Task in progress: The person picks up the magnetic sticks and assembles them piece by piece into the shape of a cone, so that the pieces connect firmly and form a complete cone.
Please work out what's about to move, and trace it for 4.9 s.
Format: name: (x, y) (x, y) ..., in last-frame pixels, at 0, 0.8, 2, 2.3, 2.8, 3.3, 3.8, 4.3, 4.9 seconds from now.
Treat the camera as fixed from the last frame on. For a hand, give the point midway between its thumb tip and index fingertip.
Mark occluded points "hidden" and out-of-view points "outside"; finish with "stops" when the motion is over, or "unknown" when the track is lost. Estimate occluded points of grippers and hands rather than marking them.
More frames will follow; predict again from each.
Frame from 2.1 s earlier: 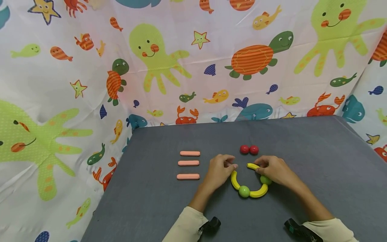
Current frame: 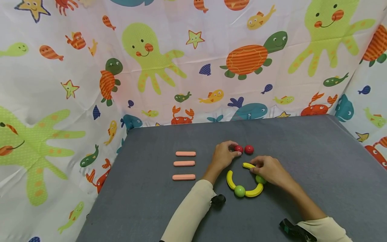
red magnetic ball: (238, 150) (235, 156) (237, 165) stops
left hand: (240, 148) (237, 154) (240, 164) (239, 164) (235, 168) (233, 169) (234, 166) (232, 167) (214, 171)
right hand: (251, 167) (251, 167) (249, 166) (249, 167) (249, 167) (249, 167) (249, 167) (244, 164) (237, 164)

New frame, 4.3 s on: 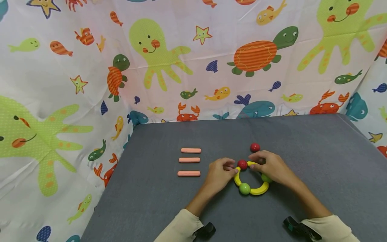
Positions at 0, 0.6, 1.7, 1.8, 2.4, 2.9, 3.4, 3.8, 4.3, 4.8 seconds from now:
red magnetic ball: (242, 165) (242, 164) (253, 164) (254, 164) (262, 166) (265, 168) (266, 172) (265, 174) (263, 175) (262, 175)
pink magnetic stick: (189, 173) (189, 173) (193, 174) (194, 173) (199, 164) (202, 160) (208, 155) (220, 151) (236, 148) (241, 151)
left hand: (237, 165) (219, 168) (192, 173) (193, 172) (200, 163) (203, 161) (212, 157) (224, 154) (239, 153) (243, 153)
right hand: (250, 162) (243, 162) (251, 162) (252, 163) (259, 165) (262, 166) (263, 171) (262, 172) stops

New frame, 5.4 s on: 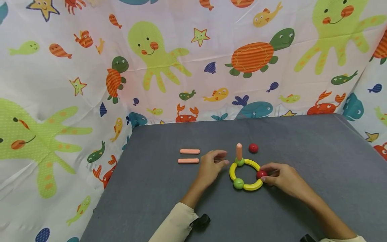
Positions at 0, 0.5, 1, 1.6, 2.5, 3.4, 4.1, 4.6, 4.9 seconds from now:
yellow and green magnetic ring: (247, 175) (256, 172) (261, 173) (258, 174) (250, 172) (247, 171) stops
red magnetic ball: (262, 175) (271, 173) (277, 175) (273, 179) (259, 183) (253, 182) (250, 182) stops
pink magnetic stick: (239, 152) (250, 149) (257, 149) stops
pink magnetic stick: (188, 161) (188, 161) (188, 161) (189, 163) (199, 154) (209, 152) (225, 152) (231, 153) (231, 153)
left hand: (229, 157) (205, 153) (189, 156) (189, 162) (200, 154) (211, 154) (229, 154) (234, 155) (234, 157)
right hand: (260, 174) (270, 172) (275, 174) (271, 178) (261, 182) (255, 181) stops

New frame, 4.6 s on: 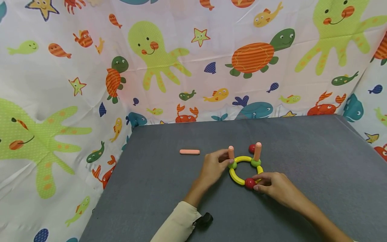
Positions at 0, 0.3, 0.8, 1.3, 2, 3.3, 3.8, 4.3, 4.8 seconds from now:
red magnetic ball: (250, 184) (250, 183) (250, 183) (251, 183) (239, 183) (225, 169) stops
pink magnetic stick: (258, 152) (258, 152) (257, 152) (257, 150) (236, 150) (248, 150) stops
pink magnetic stick: (231, 154) (230, 154) (231, 155) (231, 155) (263, 162) (250, 174) stops
left hand: (234, 156) (234, 158) (233, 163) (233, 163) (236, 159) (232, 150) (202, 147) (193, 151) (192, 152)
right hand: (252, 184) (253, 183) (263, 159) (256, 159) (259, 172) (247, 184) stops

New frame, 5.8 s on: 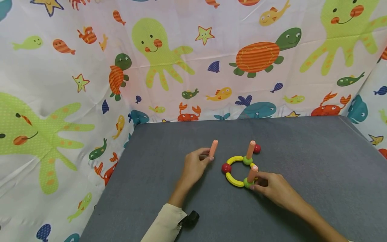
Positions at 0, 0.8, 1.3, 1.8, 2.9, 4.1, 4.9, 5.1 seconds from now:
red magnetic ball: (257, 149) (257, 149) (257, 149) (257, 149) (257, 149) (262, 147) (259, 137) (255, 138)
pink magnetic stick: (213, 149) (227, 157) stops
left hand: (214, 153) (230, 160) stops
right hand: (249, 184) (249, 184) (250, 184) (260, 166) (259, 144) (261, 146) (259, 137) (255, 137)

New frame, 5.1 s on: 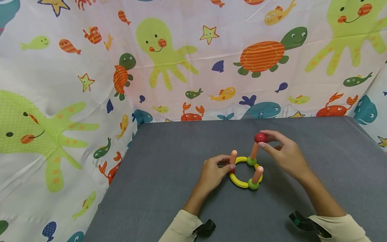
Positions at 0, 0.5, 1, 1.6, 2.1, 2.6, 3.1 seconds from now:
red magnetic ball: (260, 138) (256, 140) (251, 143) (245, 147) stops
pink magnetic stick: (255, 151) (253, 152) (251, 154) (248, 156) stops
right hand: (260, 138) (256, 139) (252, 143) (246, 147) (244, 149) (256, 151) (259, 177)

